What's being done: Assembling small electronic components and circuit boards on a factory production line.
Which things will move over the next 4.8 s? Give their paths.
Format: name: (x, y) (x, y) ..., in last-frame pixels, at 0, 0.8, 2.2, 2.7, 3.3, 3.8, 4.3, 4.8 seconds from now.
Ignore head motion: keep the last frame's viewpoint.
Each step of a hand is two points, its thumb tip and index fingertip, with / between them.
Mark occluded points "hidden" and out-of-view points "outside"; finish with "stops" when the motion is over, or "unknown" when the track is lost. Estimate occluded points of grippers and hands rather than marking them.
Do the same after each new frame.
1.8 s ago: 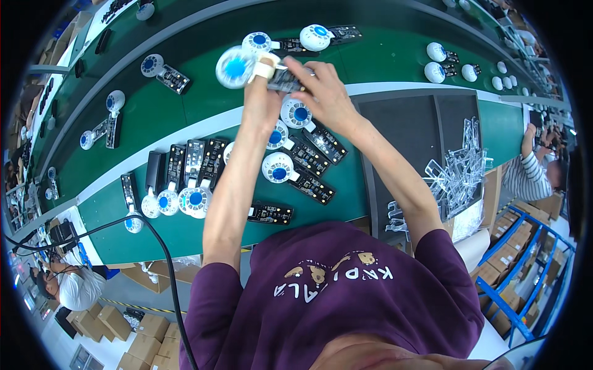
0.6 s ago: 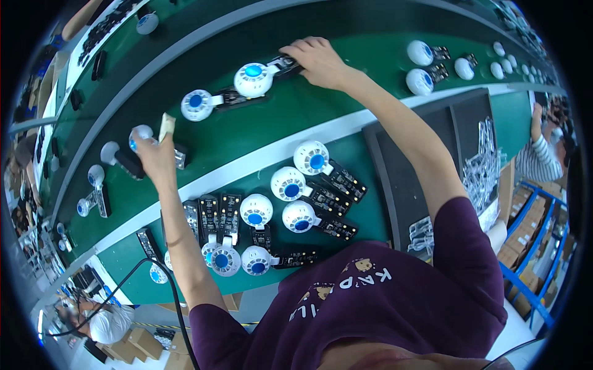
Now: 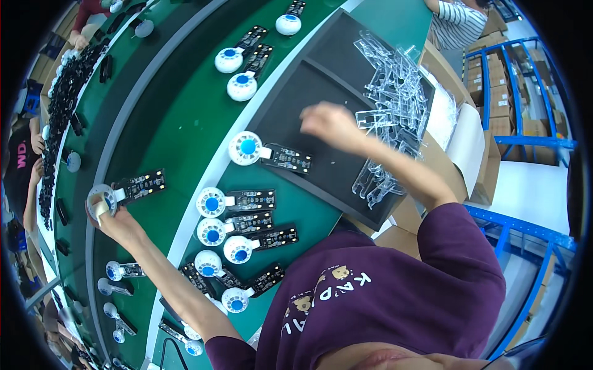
white and blue handheld fan with black handle: (125, 192) (200, 141) (200, 191) (132, 233) (124, 273) stops
white and blue handheld fan with black handle: (248, 75) (248, 75) (248, 75) (248, 75) (248, 75) (173, 204) (139, 223) (177, 171)
white and blue handheld fan with black handle: (239, 51) (239, 51) (239, 51) (239, 51) (239, 51) (157, 176) (261, 94) (286, 119)
clear plastic handle cover: hidden (373, 28) (227, 172) (145, 227) (132, 268) stops
left hand: (97, 201)/(95, 195) (146, 141)/(157, 127) (202, 178)/(189, 167) (127, 226)/(129, 226) (150, 225)/(96, 260) (165, 223)/(167, 227) (108, 239)/(116, 223) (121, 176)/(143, 155)
right hand: (310, 120)/(308, 107) (378, 38)/(375, 31) (249, 121)/(239, 139) (173, 162)/(174, 165) (126, 205)/(144, 236) (170, 164)/(153, 163) (291, 114)/(279, 90) (369, 53)/(364, 43)

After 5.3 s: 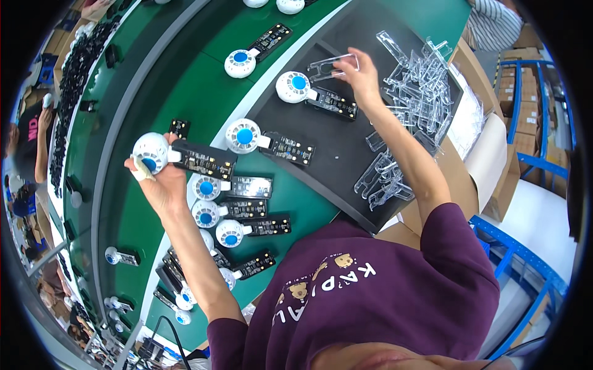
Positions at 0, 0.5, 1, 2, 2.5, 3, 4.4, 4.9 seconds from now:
white and blue handheld fan with black handle: (181, 156) (172, 182) (164, 222) (119, 288) (107, 205) (109, 285) stops
white and blue handheld fan with black handle: (179, 129) (179, 129) (179, 129) (179, 129) (179, 129) (136, 247) (159, 152) (182, 161)
white and blue handheld fan with black handle: (256, 52) (256, 52) (256, 52) (256, 52) (256, 52) (253, 37) (325, 79) (325, 79)
clear plastic handle cover: (333, 67) (317, 80) (202, 155) (118, 314) (116, 207) (114, 287) stops
clear plastic handle cover: (390, 46) (390, 46) (390, 46) (390, 46) (390, 46) (390, 46) (358, 35) (196, 162)
left hand: (124, 165)/(150, 139) (119, 186)/(145, 158) (137, 175)/(153, 160) (130, 216)/(133, 200) (117, 173)/(122, 170) (137, 250)/(144, 252) (117, 149)/(133, 131) (153, 133)/(159, 125)
right hand: (346, 62)/(352, 46) (342, 84)/(320, 65) (265, 107)/(247, 83) (152, 170)/(155, 169) (172, 142)/(163, 132) (246, 88)/(242, 62) (366, 46)/(374, 35) (233, 155)/(215, 118)

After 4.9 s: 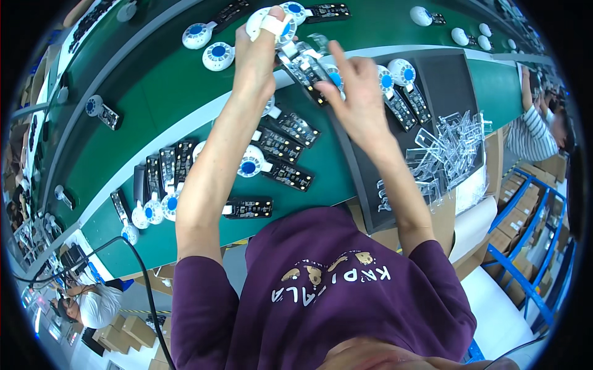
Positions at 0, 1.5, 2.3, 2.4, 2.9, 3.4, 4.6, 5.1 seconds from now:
white and blue handheld fan with black handle: (289, 51) (81, 153) (103, 120) (72, 174) stops
white and blue handheld fan with black handle: (211, 26) (211, 26) (211, 26) (211, 26) (113, 102) (67, 176) (318, 62) (314, 66)
white and blue handheld fan with black handle: (311, 13) (311, 13) (260, 35) (271, 48) (348, 160) (330, 174) stops
clear plastic handle cover: (310, 60) (100, 133) (112, 130) (106, 138) (78, 182) stops
left hand: (276, 11)/(274, 14) (136, 111)/(124, 102) (111, 105)/(109, 110) (114, 100)/(113, 105) (114, 81)/(107, 80) (66, 137)/(74, 123) (266, 9)/(304, 21) unknown
right hand: (323, 84)/(337, 45) (188, 57)/(174, 75) (242, 46)/(235, 30) (245, 57)/(244, 38) (330, 184)/(351, 168) (167, 122)/(155, 100) (460, 105)/(464, 114) (461, 104)/(465, 101)

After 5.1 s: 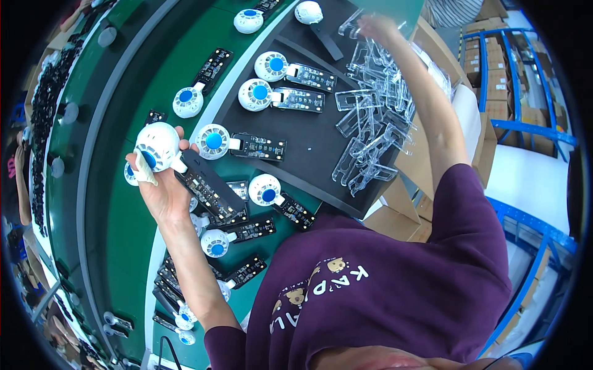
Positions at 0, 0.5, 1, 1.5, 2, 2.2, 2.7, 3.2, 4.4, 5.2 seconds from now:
white and blue handheld fan with black handle: (177, 172) (176, 175) (161, 194) (139, 242) (142, 259) (143, 263) (112, 272) (121, 272) (125, 320) (125, 320)
white and blue handheld fan with black handle: (142, 153) (142, 153) (142, 153) (142, 153) (142, 153) (142, 153) (142, 153) (142, 153) (127, 221) (166, 184)
white and blue handheld fan with black handle: (200, 85) (200, 85) (200, 85) (200, 85) (200, 85) (200, 85) (200, 85) (157, 203) (209, 168) (209, 168)
clear plastic handle cover: hidden hidden (350, 2) (177, 171) (171, 197) (166, 204) (125, 236) (136, 267) (132, 320) (132, 320)
right hand: (362, 31)/(364, 24) (354, 30)/(338, 18) (365, 4)/outside (170, 232)/(148, 211) (157, 255)/(133, 249) (136, 226)/(138, 225) (102, 247)/(113, 256) (171, 178)/(149, 183) (283, 140)/(280, 124) (311, 166)/(290, 136)

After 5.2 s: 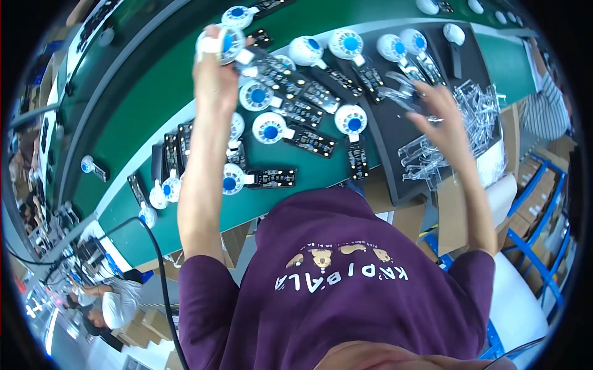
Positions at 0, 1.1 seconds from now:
white and blue handheld fan with black handle: (250, 61) (187, 117)
clear plastic handle cover: (403, 92) (172, 118)
left hand: (211, 30)/(224, 28) (141, 129)/(143, 118)
right hand: (416, 120)/(420, 88) (201, 77)/(189, 90)

